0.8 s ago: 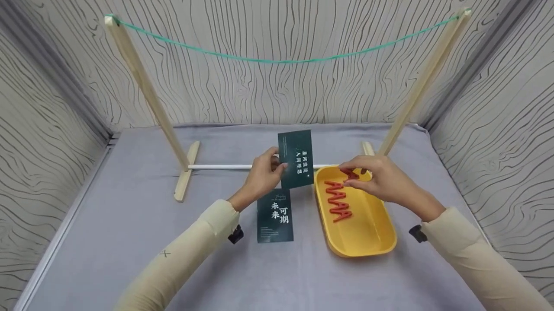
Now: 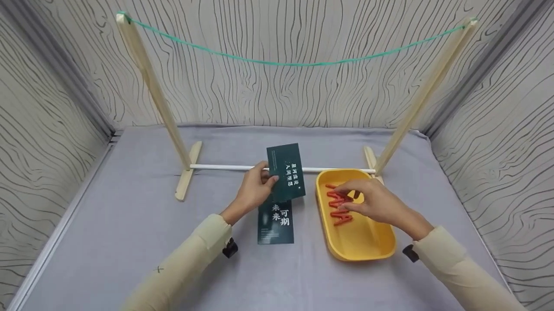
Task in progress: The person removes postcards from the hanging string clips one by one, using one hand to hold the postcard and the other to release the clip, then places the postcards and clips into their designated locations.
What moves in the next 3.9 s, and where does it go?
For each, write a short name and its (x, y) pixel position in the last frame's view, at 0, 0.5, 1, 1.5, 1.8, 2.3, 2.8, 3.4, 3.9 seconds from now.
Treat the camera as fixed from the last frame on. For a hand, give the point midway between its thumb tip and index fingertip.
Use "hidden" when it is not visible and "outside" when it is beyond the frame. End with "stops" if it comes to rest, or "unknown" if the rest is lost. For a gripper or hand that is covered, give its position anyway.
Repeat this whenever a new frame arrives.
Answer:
dark green postcard with white text: (286, 172) (285, 178) (284, 189) (281, 194) (279, 198) (276, 208) (275, 212) (274, 216) (274, 217)
red plastic clip: (344, 198) (344, 206) (343, 215) (343, 218) (345, 220) (345, 225) (345, 230) stops
left hand: (284, 180) (283, 185) (283, 195) (280, 200) (277, 202) (274, 210) (272, 213) (269, 215) (269, 218)
right hand: (342, 209) (342, 218) (340, 227) (342, 231) (342, 233) (342, 237) (343, 241) stops

